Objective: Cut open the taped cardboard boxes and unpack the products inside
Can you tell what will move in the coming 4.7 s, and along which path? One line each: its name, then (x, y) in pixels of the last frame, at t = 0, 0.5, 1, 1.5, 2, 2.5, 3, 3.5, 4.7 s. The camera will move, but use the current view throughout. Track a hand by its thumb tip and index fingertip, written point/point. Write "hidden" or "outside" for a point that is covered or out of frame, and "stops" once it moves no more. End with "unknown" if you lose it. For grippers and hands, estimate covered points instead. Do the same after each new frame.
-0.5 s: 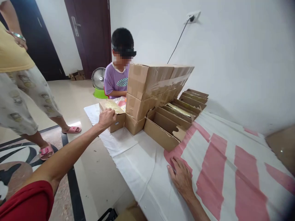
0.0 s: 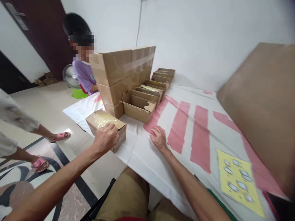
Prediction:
taped cardboard box with white label: (106, 129) (146, 147) (179, 171) (158, 157) (148, 152) (153, 156) (162, 151) (160, 156) (157, 152)
left hand: (115, 132)/(115, 135) (169, 163)/(170, 164) (170, 210)/(171, 182) (143, 168)/(141, 152) (139, 158)/(137, 148) (140, 165)/(137, 152) (140, 166)/(141, 155) (139, 175)/(140, 158) (147, 160)/(152, 148)
right hand: (149, 135)/(148, 131) (162, 174)/(177, 146) (201, 188)/(201, 168) (174, 178)/(185, 154) (183, 188)/(178, 180) (176, 183)/(178, 166) (179, 154)/(172, 145) (191, 169)/(187, 166) (231, 199)/(228, 198)

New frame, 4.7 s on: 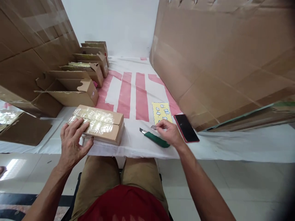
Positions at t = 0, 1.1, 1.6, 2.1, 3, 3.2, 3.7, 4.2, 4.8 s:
taped cardboard box with white label: (98, 125) (101, 123) (102, 128) (103, 127) (96, 129) (101, 128) (100, 128) (102, 128) (104, 127)
green utility knife: (155, 138) (155, 138) (155, 138) (150, 120) (95, 121) (110, 119) (146, 127) (154, 135) (154, 135)
left hand: (93, 136)/(91, 123) (67, 125)/(58, 115) (68, 136)/(67, 130) (68, 124)/(75, 120) (70, 126)/(75, 121) (71, 126)/(76, 122) (70, 129)/(69, 124) (73, 134)/(74, 135) (60, 139)/(70, 141)
right hand: (156, 127)/(155, 127) (134, 127)/(135, 113) (145, 132)/(144, 126) (147, 123)/(146, 119) (104, 120)/(101, 124) (117, 119)/(116, 125) (149, 128)/(146, 125) (124, 118)/(113, 114) (122, 102)/(123, 104)

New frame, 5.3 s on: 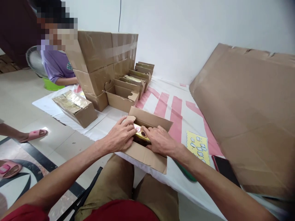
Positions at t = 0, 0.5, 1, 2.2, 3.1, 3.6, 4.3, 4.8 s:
taped cardboard box with white label: (146, 138) (149, 137) (149, 137) (149, 137) (149, 137) (149, 137) (149, 137) (139, 129)
yellow snack box: (142, 133) (169, 108) (162, 85) (113, 108) (120, 103) (123, 101) (124, 97) (123, 97)
left hand: (132, 136)/(137, 135) (126, 126)/(124, 110) (128, 95)/(123, 81) (118, 117)/(111, 109) (126, 112)/(116, 104) (128, 110)/(119, 102) (129, 107)/(121, 100) (120, 135)/(120, 131)
right hand: (146, 143)/(144, 133) (186, 112)/(187, 99) (189, 103)/(190, 77) unknown

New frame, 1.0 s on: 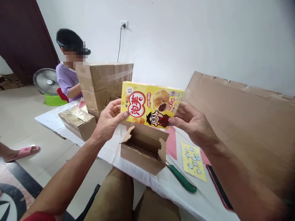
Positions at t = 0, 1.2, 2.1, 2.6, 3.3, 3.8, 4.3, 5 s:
taped cardboard box with white label: (144, 147) (144, 147) (144, 147) (144, 147) (144, 147) (137, 140) (128, 127) (118, 114)
yellow snack box: (151, 106) (113, 121) (119, 117) (122, 115) (123, 111) (122, 112) hidden hidden
left hand: (129, 111)/(125, 101) (117, 130)/(110, 122) (124, 125)/(115, 118) (126, 123)/(118, 116) (127, 121)/(120, 114) (119, 147)/(119, 143) (103, 135)/(103, 130) (65, 116)/(60, 115)

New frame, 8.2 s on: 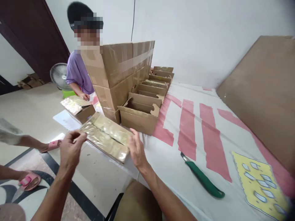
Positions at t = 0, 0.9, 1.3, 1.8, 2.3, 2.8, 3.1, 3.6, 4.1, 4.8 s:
cardboard box with wrinkled tape: (107, 138) (190, 189) (195, 198) (203, 197) (197, 198) (205, 200) (203, 198) (202, 198) (203, 198) (215, 205)
green utility knife: (203, 177) hidden hidden hidden (213, 203) (226, 206) (243, 215) (231, 211) outside outside
left hand: (86, 132)/(82, 133) (165, 189)/(154, 176) (163, 193)/(153, 180) (164, 180)/(160, 173) (158, 177)/(158, 166) (162, 176)/(172, 168) (162, 173)/(173, 166) (162, 173)/(173, 167) (161, 173)/(173, 166) (194, 197)/(191, 194)
right hand: (129, 136)/(129, 129) (213, 186)/(211, 188) (213, 195)/(204, 190) unknown

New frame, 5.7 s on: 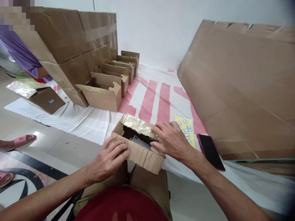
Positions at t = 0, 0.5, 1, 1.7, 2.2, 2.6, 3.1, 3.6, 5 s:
cardboard box with wrinkled tape: (139, 143) (142, 140) (144, 139) (144, 139) (144, 139) (144, 139) (144, 139) (144, 139) (89, 114)
green and white product box: (141, 143) (141, 143) (134, 140) (138, 126) (115, 108) (91, 44) (91, 100) (96, 108) hidden
left hand: (121, 154)/(129, 154) (129, 134)/(133, 135) (126, 135)/(130, 130) (134, 131)/(134, 104) (104, 104)/(105, 100) (67, 52)/(81, 51) (80, 99)/(81, 100) (90, 104)/(92, 106) (70, 117)/(72, 119)
right hand: (152, 139)/(153, 132) (157, 119)/(156, 116) (140, 142)/(139, 141) (142, 126)/(131, 105) (133, 121)/(130, 97) (123, 78)/(130, 40) (106, 106)/(106, 98) (101, 113)/(102, 109) (104, 130)/(110, 104)

